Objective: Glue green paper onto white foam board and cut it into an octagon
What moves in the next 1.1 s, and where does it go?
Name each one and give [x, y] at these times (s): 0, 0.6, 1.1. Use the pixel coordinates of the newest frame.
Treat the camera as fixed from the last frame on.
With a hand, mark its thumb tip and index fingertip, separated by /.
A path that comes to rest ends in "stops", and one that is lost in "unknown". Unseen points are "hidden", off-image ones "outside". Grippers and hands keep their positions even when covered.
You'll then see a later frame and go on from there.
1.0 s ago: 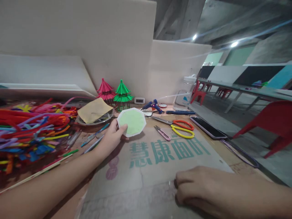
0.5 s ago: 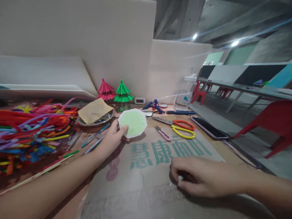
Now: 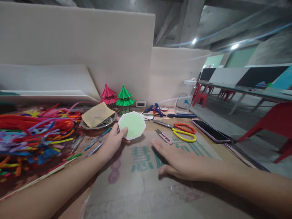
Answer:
small pink thread snips: [164, 137] [164, 137] [159, 132]
left hand: [130, 128]/[128, 123] [133, 129]/[128, 125] [134, 133]/[127, 121]
right hand: [157, 172]/[152, 143] [148, 192]/[144, 195] [158, 135]/[158, 130]

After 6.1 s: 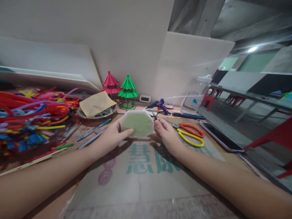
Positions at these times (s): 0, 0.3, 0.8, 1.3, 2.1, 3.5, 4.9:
green and white foam octagon: [137, 124] [137, 125] [136, 121] [134, 117] [136, 118] [138, 123] [138, 122]
left hand: [137, 129]/[136, 121] [136, 126]/[134, 124] [141, 134]/[140, 125] [135, 122]/[132, 117] [136, 124]/[134, 117] [138, 128]/[135, 117] [138, 127]/[135, 119]
right hand: [152, 121]/[152, 126] [146, 128]/[146, 127] [146, 129]/[150, 135] [154, 120]/[150, 130] [153, 121]/[152, 131] [155, 120]/[155, 130] [155, 120]/[155, 131]

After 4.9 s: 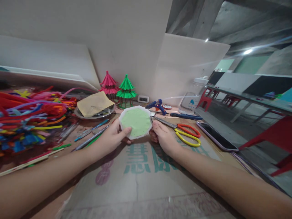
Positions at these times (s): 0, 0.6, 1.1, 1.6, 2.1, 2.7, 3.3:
left hand: [136, 127]/[133, 120] [136, 127]/[132, 121] [137, 130]/[136, 125] [137, 131]/[136, 124] [133, 124]/[131, 118] [135, 127]/[133, 119] [135, 127]/[133, 119]

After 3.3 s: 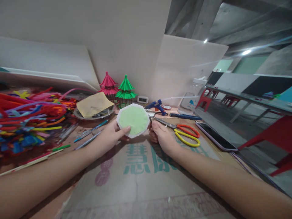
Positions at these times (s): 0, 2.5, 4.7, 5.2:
green and white foam octagon: [133, 120] [132, 123] [135, 127] [135, 129]

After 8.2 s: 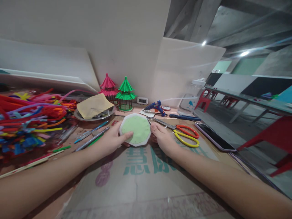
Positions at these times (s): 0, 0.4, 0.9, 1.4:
green and white foam octagon: [135, 130] [135, 128] [134, 127] [132, 123]
left hand: [137, 132]/[134, 125] [136, 130]/[133, 121] [135, 130]/[132, 126] [134, 128]/[131, 119]

